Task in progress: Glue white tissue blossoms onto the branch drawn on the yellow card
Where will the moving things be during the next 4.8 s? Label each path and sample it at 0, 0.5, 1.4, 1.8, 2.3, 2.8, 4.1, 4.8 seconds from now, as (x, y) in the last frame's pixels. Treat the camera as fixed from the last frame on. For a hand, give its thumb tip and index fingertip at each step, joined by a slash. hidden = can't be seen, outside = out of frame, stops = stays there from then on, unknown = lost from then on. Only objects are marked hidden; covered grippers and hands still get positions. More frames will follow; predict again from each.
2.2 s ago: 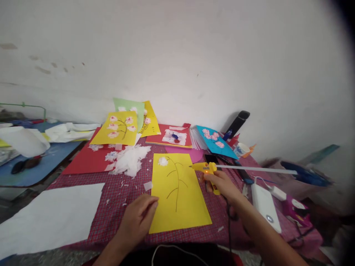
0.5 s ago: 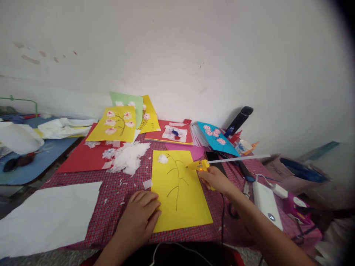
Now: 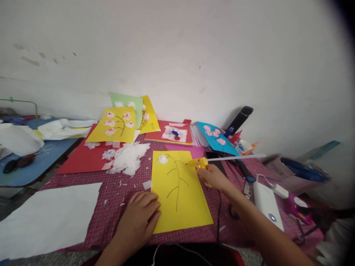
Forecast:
yellow hot glue gun: (200, 163) (199, 163) (199, 163) (197, 164) (200, 168) (203, 166) (207, 163) (209, 170)
left hand: (157, 212)/(161, 210) (156, 211)/(161, 210) (157, 211)/(161, 210) (157, 212)/(161, 210) (157, 212)/(161, 210) (156, 211)/(161, 209) (158, 208)/(161, 208) (176, 195)/(179, 193)
right hand: (198, 171)/(203, 180) (198, 171)/(203, 179) (198, 171)/(202, 180) (197, 172)/(201, 180) (198, 176)/(203, 184) (200, 174)/(205, 181) (203, 171)/(203, 177) (204, 178)/(201, 179)

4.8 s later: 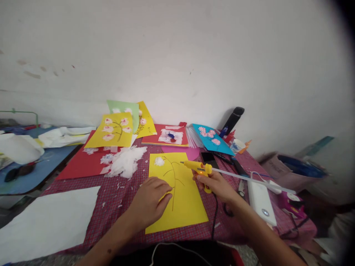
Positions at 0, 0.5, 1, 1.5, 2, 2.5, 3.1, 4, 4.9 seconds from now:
yellow hot glue gun: (202, 169) (199, 171) (191, 174) (209, 155) (198, 156) (193, 155) hidden (193, 157) (193, 157)
black smartphone: (209, 160) (209, 160) (209, 160) (209, 160) hidden hidden hidden (209, 163) (222, 153)
left hand: (170, 194)/(173, 192) (177, 193)/(181, 189) (184, 204)/(187, 197) (179, 210)/(182, 205) (181, 212)/(185, 206) (191, 197)/(194, 190) (189, 205)/(193, 198) (188, 210)/(192, 202) (185, 219)/(191, 211)
right hand: (197, 177)/(195, 178) (195, 178)/(195, 182) (197, 184)/(193, 169) (207, 161)/(206, 164) (198, 155)/(200, 163) (192, 155)/(195, 161) unknown

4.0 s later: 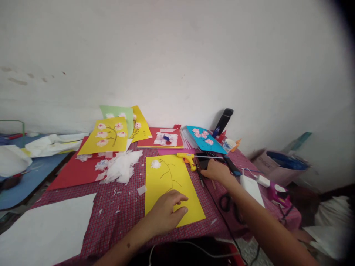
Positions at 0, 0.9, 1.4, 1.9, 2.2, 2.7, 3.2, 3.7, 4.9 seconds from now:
black smartphone: (203, 163) (214, 152) (188, 135) (189, 138) (190, 142) stops
left hand: (185, 209)/(189, 202) (183, 219)/(188, 210) (174, 231)/(181, 220) (175, 230)/(181, 220) (167, 225)/(173, 216) (140, 215)/(146, 206) (140, 216)/(145, 208) (117, 184)/(120, 180) (127, 188)/(123, 193)
right hand: (203, 171)/(210, 166) (220, 161)/(222, 160) (188, 143)/(194, 141) (186, 145)/(193, 142) (196, 149)/(199, 147) (189, 186)/(189, 183) (186, 202)/(184, 205) (185, 205)/(185, 208) (205, 188)/(203, 192)

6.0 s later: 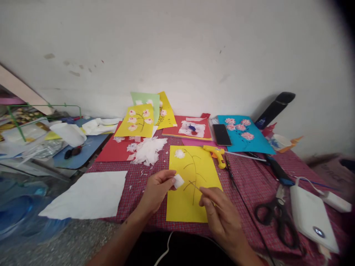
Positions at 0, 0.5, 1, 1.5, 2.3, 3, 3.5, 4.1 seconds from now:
pointed wooden stick: (206, 197) (204, 191) (201, 198) (214, 201) (208, 201) (223, 197) (220, 149) (213, 149)
small white tissue square: (178, 181) (182, 184) (187, 190) (180, 185) (182, 190) (190, 191) (204, 157) hidden
left hand: (177, 179)/(176, 173) (181, 185)/(182, 178) (179, 193)/(181, 182) (181, 185)/(183, 184) (185, 195)/(189, 185) (190, 192)/(192, 192) (203, 159)/(206, 160) (204, 157)/(208, 156)
right hand: (205, 201)/(199, 191) (200, 193)/(197, 185) (196, 194)/(201, 196) (213, 199)/(207, 184) (200, 201)/(192, 193) (206, 195)/(199, 195) (208, 154)/(209, 162) (207, 152)/(206, 157)

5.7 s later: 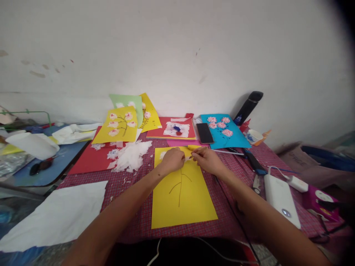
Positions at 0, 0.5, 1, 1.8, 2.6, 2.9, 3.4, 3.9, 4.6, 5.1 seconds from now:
pointed wooden stick: (195, 155) (196, 156) (159, 177) (176, 171) (199, 145) (197, 147) (198, 148) (196, 151) (197, 151) (202, 148)
small white tissue square: (150, 181) (150, 181) (150, 181) (165, 175) (191, 155) (190, 157) stops
left hand: (183, 158)/(183, 161) (170, 150)/(173, 150) (141, 179)/(144, 180) (167, 176)/(166, 179) (190, 159)/(187, 162) (187, 159)/(189, 161) (185, 159)/(188, 159) (184, 159)/(187, 159) (189, 159)/(190, 161) (188, 156)/(190, 155)
right hand: (194, 155)/(192, 159) (195, 156)/(195, 162) (155, 179)/(150, 184) (175, 169)/(173, 175) (194, 146)/(198, 153) (194, 150)/(194, 156) (194, 150)/(195, 156) (192, 152)/(193, 156) (195, 151)/(195, 155) (198, 148)/(198, 153)

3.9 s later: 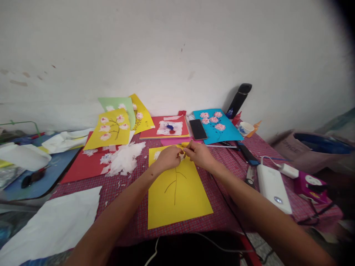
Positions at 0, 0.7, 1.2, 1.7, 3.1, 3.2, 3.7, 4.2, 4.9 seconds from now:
pointed wooden stick: (188, 148) (189, 148) (193, 144) (195, 149) (150, 167) (151, 167) (157, 167) (158, 168) (163, 168)
left hand: (178, 157)/(181, 157) (183, 157)/(184, 159) (181, 154)/(183, 152) (153, 157)/(155, 156) (136, 165)/(133, 160) (136, 165)/(134, 158) (136, 160)/(136, 159) (134, 162)/(137, 160) (133, 162)/(133, 167)
right hand: (185, 149)/(186, 154) (187, 148)/(188, 153) (189, 145)/(190, 150) (190, 148)/(191, 154) (150, 166)/(148, 170) (151, 167)/(149, 170) (156, 168)/(155, 170) (158, 167)/(156, 171) (162, 169)/(161, 173)

